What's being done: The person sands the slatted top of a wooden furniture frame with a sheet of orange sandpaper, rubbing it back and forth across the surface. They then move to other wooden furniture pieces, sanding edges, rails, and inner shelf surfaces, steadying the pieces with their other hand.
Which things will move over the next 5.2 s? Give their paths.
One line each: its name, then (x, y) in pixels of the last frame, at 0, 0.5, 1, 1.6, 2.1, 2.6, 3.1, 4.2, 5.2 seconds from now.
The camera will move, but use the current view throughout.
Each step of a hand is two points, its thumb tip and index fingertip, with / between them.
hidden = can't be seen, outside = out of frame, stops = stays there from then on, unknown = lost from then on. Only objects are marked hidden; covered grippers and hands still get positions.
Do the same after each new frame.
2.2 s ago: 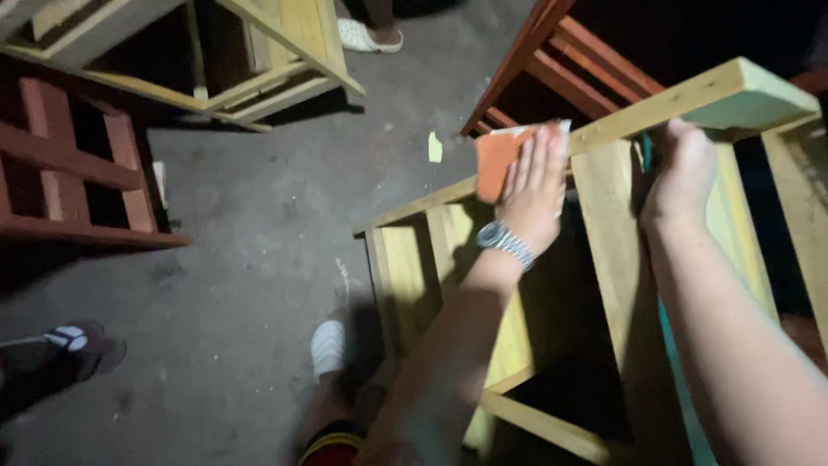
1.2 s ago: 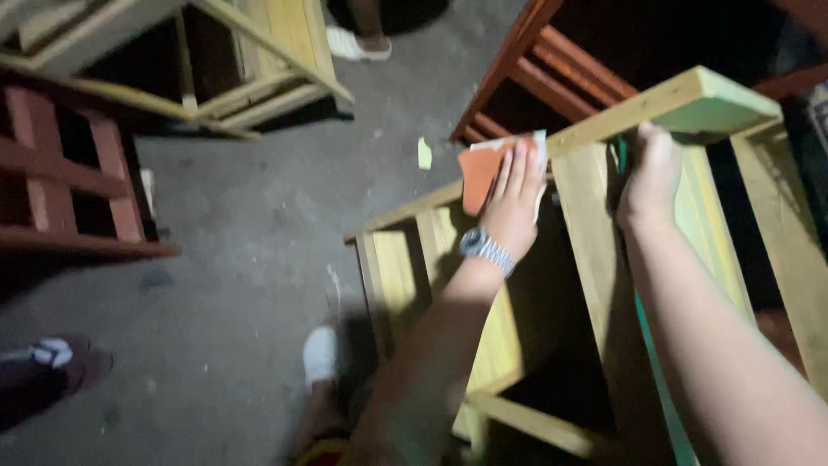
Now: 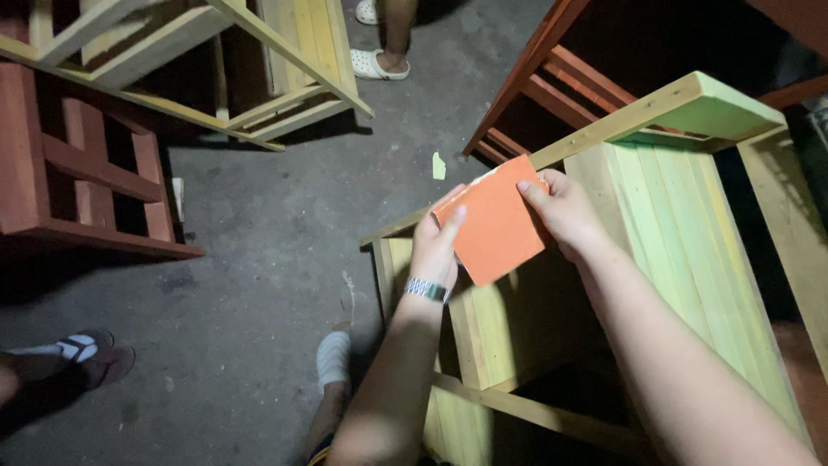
orange sandpaper sheet: (493, 220) (469, 246) (435, 224) (469, 215) (462, 210) (451, 214) (487, 203) (480, 220) (529, 206)
left hand: (459, 208)/(460, 191) (428, 212)/(437, 195) (433, 219)/(435, 205) (483, 233)/(474, 188) (475, 214)/(464, 174) (463, 216)/(461, 183) (485, 214)/(490, 179) (495, 236)/(462, 193) (532, 211)/(485, 186)
right hand: (521, 183)/(519, 190) (483, 215)/(485, 220) (539, 193)/(541, 171) (568, 173)/(576, 153) (562, 179)/(568, 149) (565, 171)/(569, 155) (564, 171)/(563, 155) (568, 173)/(568, 155) (558, 177)/(563, 156)

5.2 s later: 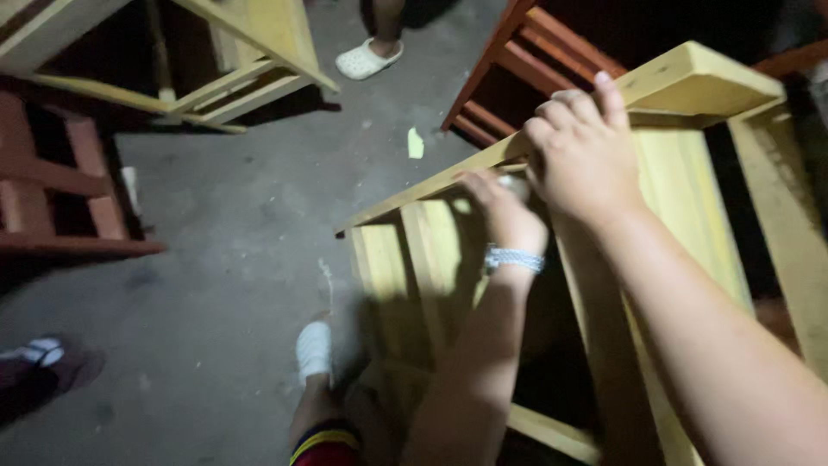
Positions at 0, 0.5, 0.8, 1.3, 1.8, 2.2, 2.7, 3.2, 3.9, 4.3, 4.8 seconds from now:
orange sandpaper sheet: (505, 188) (465, 189) (508, 172) (385, 219) (430, 200) (439, 196) (447, 191) (408, 207) (422, 216) (420, 234) (419, 224)
left hand: (508, 193)/(457, 167) (482, 198)/(432, 170) (526, 211)/(492, 156) (389, 213)/(372, 195) (445, 218)/(433, 172) (457, 216)/(442, 172) (459, 212)/(447, 164) (418, 220)/(396, 190) (435, 237)/(411, 196) (439, 249)/(412, 213) (429, 243)/(403, 202)
right hand: (532, 158)/(538, 134) (533, 159)/(536, 133) (534, 156)/(537, 131) (536, 146)/(540, 135) (535, 156)/(539, 138) (538, 152)/(542, 137) (540, 165)/(544, 138) (548, 158)/(554, 138) (545, 178)/(537, 120) (531, 185)/(526, 133) (470, 275)/(474, 243)

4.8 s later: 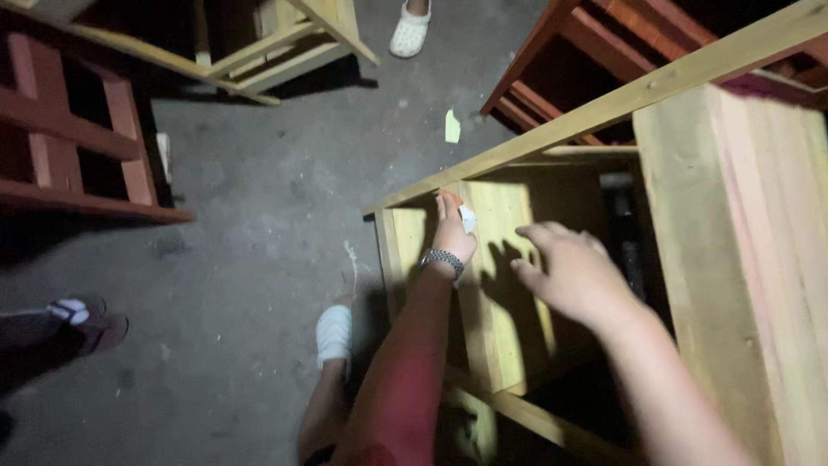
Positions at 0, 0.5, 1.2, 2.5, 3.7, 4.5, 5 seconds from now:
orange sandpaper sheet: (457, 211) (458, 229) (459, 232) (462, 219) (487, 234) (461, 272) (478, 261)
left hand: (466, 232)/(441, 186) (467, 243)/(455, 206) (464, 244)/(451, 200) (484, 230)/(450, 191) (390, 301)/(392, 290) (430, 275)/(437, 273) (405, 310)/(411, 306)
right hand: (518, 268)/(523, 233) (507, 302)/(510, 274) (487, 302)/(484, 280) (496, 293)/(490, 275) (466, 268)/(463, 255) (464, 287)/(465, 267) (476, 293)/(462, 269)

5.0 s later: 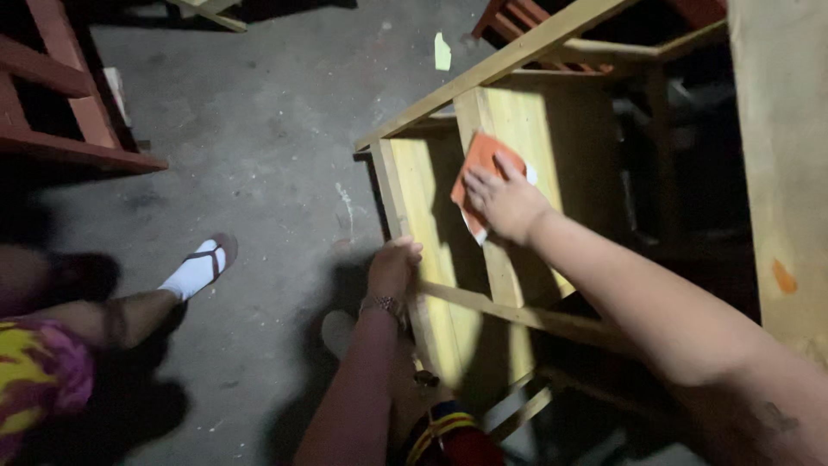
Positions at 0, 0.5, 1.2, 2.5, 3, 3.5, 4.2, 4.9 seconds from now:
orange sandpaper sheet: (489, 183) (484, 177) (490, 241) (486, 195) (495, 205) (488, 211) (489, 156) (482, 115)
left hand: (411, 242)/(416, 238) (412, 247)/(414, 243) (400, 242)/(408, 233) (411, 253)/(419, 245) (414, 256)/(421, 247) (416, 259)/(423, 252) (407, 247)/(414, 240) (397, 242)/(405, 237)
right hand: (489, 216)/(471, 194) (484, 210)/(461, 181) (492, 265)/(465, 236) (483, 217)/(466, 178) (497, 233)/(476, 193) (483, 252)/(486, 198) (483, 194)/(491, 149) (479, 156)/(483, 107)

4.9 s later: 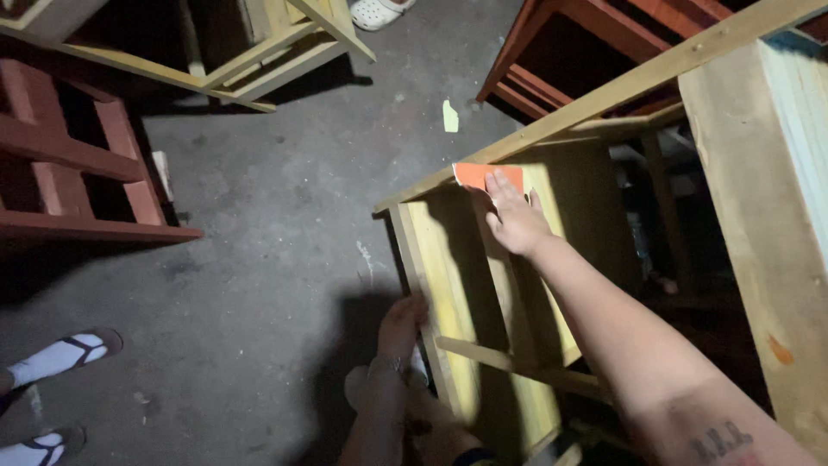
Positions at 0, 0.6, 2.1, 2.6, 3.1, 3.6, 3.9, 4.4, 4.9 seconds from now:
orange sandpaper sheet: (489, 181) (486, 210) (489, 227) (484, 234) (509, 242) (503, 255) (505, 215) (509, 219) (521, 280)
left hand: (418, 300)/(424, 293) (435, 301)/(441, 292) (466, 307)/(469, 289) (650, 287)/(659, 231) (764, 325)/(773, 253) (603, 275)/(606, 229) (457, 264)/(454, 240) (451, 268)/(449, 249) (440, 295)/(447, 288)
right hand: (489, 218)/(490, 175) (494, 248)/(491, 196) (504, 262)/(488, 213) (485, 259)/(485, 214) (499, 266)/(511, 219) (492, 274)/(510, 233) (485, 244)/(509, 201) (479, 243)/(508, 199) (482, 272)/(518, 252)

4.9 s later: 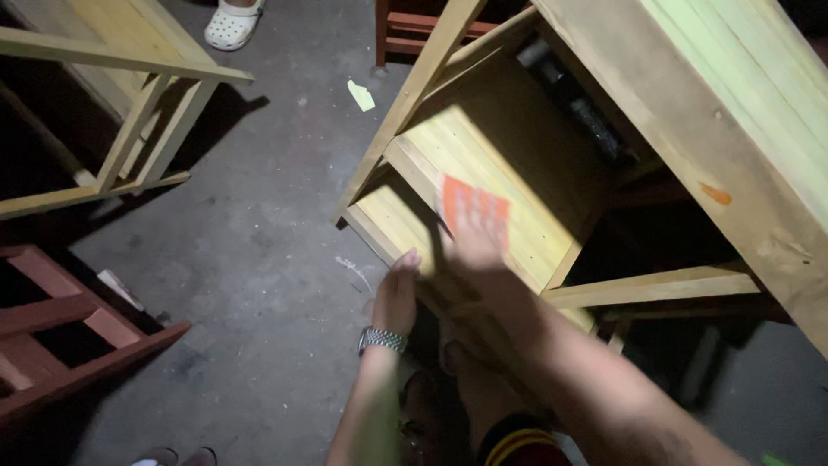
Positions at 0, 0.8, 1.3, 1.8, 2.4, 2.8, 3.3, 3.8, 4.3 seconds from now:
orange sandpaper sheet: (475, 214) (506, 236) (493, 223) (484, 203) (500, 212) (463, 163) (444, 167) (442, 169) (422, 153)
left hand: (407, 266)/(414, 254) (392, 272)/(406, 266) (385, 266)/(401, 262) (388, 274)/(399, 264) (398, 275)/(406, 271) (393, 258)/(393, 256) (388, 242)/(393, 240) (389, 262)/(401, 260) (394, 273)/(401, 271)
right hand: (436, 224)/(461, 189) (473, 228)/(483, 191) (461, 216)/(476, 184) (462, 199)/(471, 175) (466, 206)/(492, 172) (433, 175)/(448, 140) (415, 185)/(427, 146) (437, 201)/(426, 162) (429, 191)/(411, 150)

